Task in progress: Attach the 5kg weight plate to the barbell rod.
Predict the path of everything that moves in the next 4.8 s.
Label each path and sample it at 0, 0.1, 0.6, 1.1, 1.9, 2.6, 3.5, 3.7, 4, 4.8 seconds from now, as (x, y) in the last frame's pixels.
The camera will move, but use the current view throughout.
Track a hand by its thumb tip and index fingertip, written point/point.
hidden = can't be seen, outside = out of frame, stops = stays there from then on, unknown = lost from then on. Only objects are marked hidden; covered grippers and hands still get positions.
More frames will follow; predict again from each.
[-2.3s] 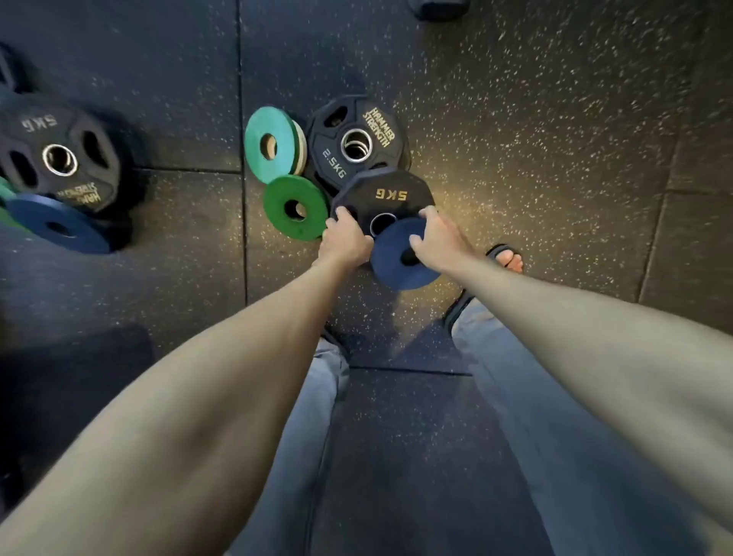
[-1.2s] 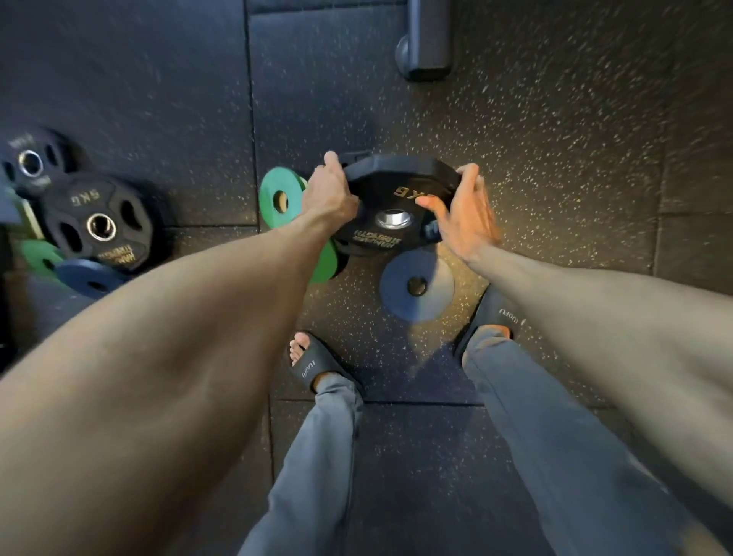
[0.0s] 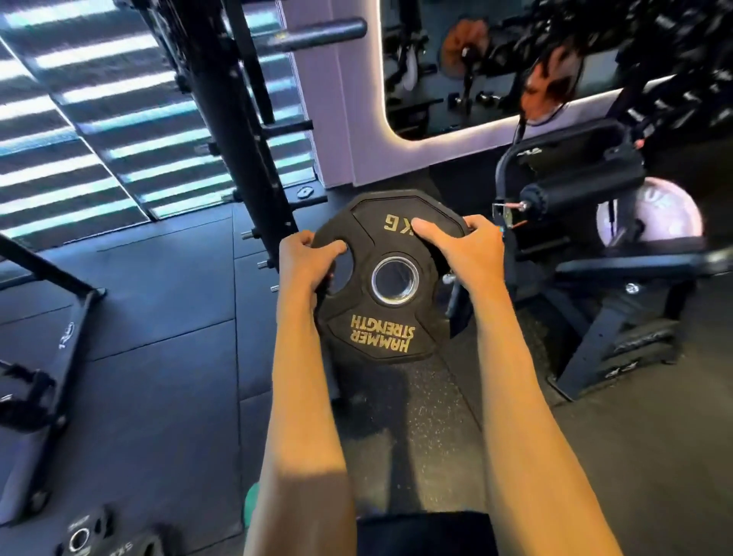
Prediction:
black 5kg weight plate: (394, 277) (405, 257) (418, 168) (402, 107) (377, 75) (321, 28) outside (273, 0) outside (223, 1)
left hand: (347, 241)/(331, 239) (357, 227)/(345, 229) (387, 157)/(381, 152) (377, 103)/(373, 99) (355, 74)/(350, 75) (303, 19)/(299, 17) outside outside outside outside
right hand: (418, 215)/(442, 222) (429, 201)/(452, 208) (434, 131)/(453, 140) (411, 79)/(426, 90) (376, 50)/(386, 57) outside outside outside outside outside

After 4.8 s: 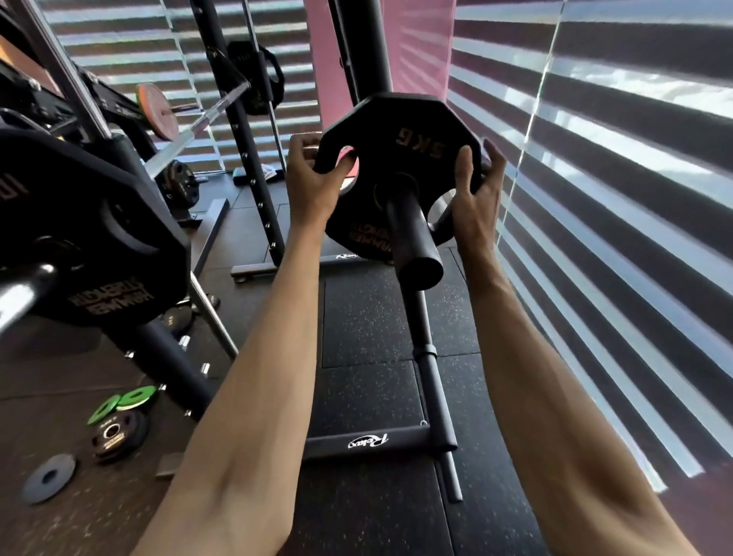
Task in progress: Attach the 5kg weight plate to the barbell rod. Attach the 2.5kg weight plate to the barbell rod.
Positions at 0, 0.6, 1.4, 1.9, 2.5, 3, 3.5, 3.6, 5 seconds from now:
black 5kg weight plate: (399, 181) (377, 199) hidden hidden hidden hidden hidden hidden hidden
black 2.5kg weight plate: (113, 432) (113, 432) (113, 432) (113, 432) (113, 432) (113, 432) (113, 432) (114, 430) (45, 490)
left hand: (355, 153)/(329, 145) (208, 430)/(209, 434) outside outside outside outside (78, 434)/(78, 438) (86, 439)/(81, 441) (12, 507)/(5, 507)
right hand: (461, 148)/(477, 144) (262, 402)/(268, 410) outside outside outside (16, 398)/(9, 407) (102, 422)/(112, 424) (116, 423)/(130, 421) (61, 478)/(70, 480)

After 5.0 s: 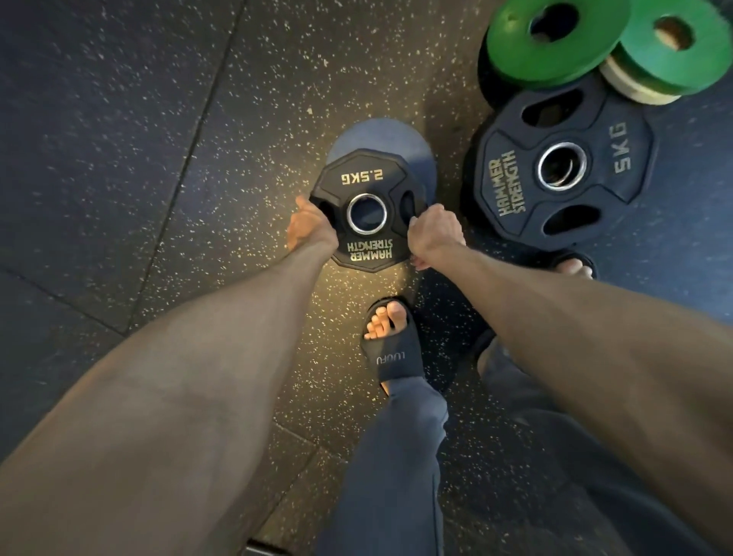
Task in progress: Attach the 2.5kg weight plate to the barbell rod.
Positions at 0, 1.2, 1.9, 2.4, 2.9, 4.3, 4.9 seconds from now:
black 5kg weight plate: (562, 164) (553, 168) (596, 212) hidden hidden hidden hidden
left hand: (315, 225)/(295, 205) (524, 115)/(489, 99) (517, 159)/(487, 158) unknown
right hand: (411, 220)/(421, 227) (569, 223)/(605, 231) (695, 244)/(656, 253) unknown

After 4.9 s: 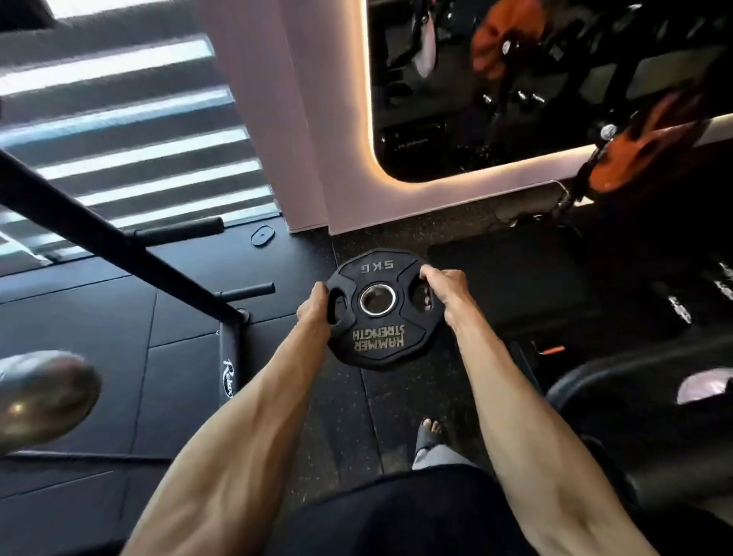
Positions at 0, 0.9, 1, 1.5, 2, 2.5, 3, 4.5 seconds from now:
black 5kg weight plate: (378, 306) outside outside outside (39, 22) (16, 27) (6, 29) outside
left hand: (331, 290)/(332, 300) outside outside outside outside outside outside (154, 324)/(158, 314)
right hand: (417, 274)/(418, 285) outside outside outside outside outside outside (134, 255)/(138, 270)

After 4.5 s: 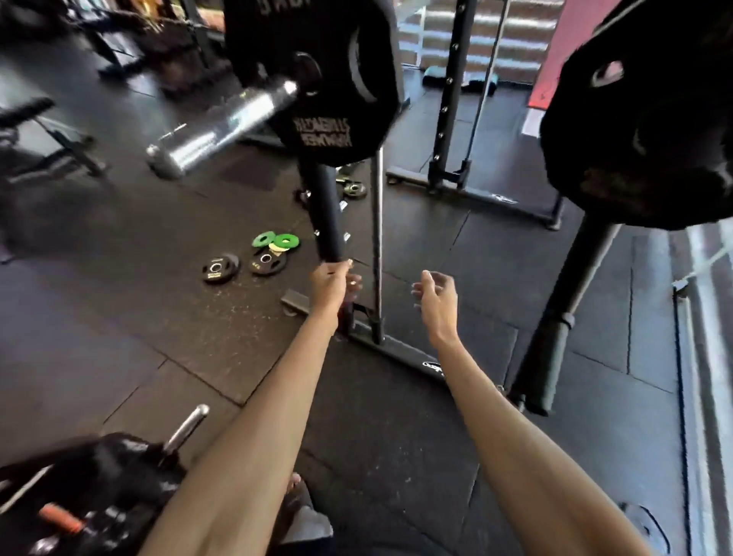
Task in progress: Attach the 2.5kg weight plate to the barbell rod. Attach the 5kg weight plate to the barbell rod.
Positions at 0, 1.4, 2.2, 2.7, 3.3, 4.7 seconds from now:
black 5kg weight plate: (268, 261) (268, 261) (268, 261) (268, 261) (269, 261) (239, 168)
left hand: (349, 266)/(353, 270) (133, 231)/(134, 230) (197, 185)/(199, 188) (239, 222)/(239, 223) (259, 252)/(253, 252) (226, 162)/(227, 161)
right hand: (422, 272)/(422, 277) (151, 220)/(149, 221) (209, 186)/(206, 188) (256, 233)/(255, 237) (278, 265)/(287, 273) (250, 175)/(251, 177)

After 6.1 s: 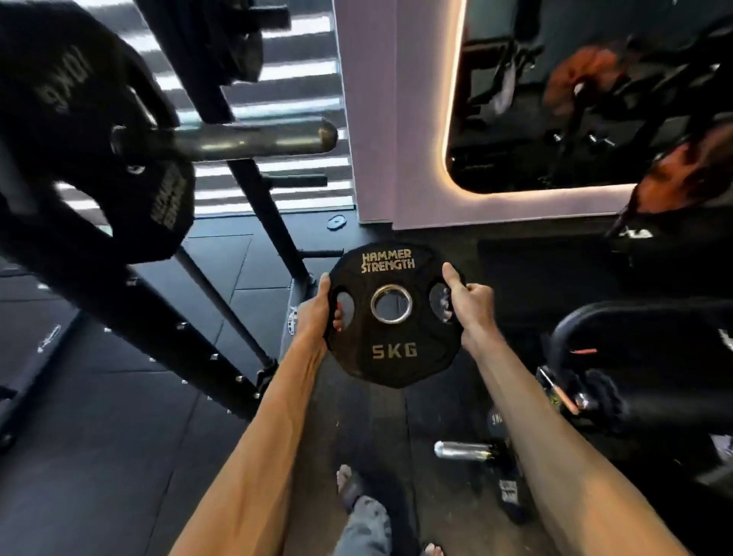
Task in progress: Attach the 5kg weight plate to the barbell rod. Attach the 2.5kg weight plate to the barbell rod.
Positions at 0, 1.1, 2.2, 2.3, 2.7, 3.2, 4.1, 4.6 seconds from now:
black 5kg weight plate: (392, 310) (441, 129) (314, 29) (304, 26) (275, 28) (247, 34) (230, 34) hidden
left hand: (328, 274)/(340, 301) (403, 96)/(407, 116) outside/(306, 12) outside/(301, 8) outside/(286, 4) outside/(253, 23) (273, 119)/(277, 122) (403, 286)/(404, 279)
right hand: (443, 266)/(444, 296) (482, 93)/(477, 122) outside/(339, 6) outside outside/(298, 2) outside/(275, 1) (286, 89)/(286, 106) (366, 259)/(368, 265)

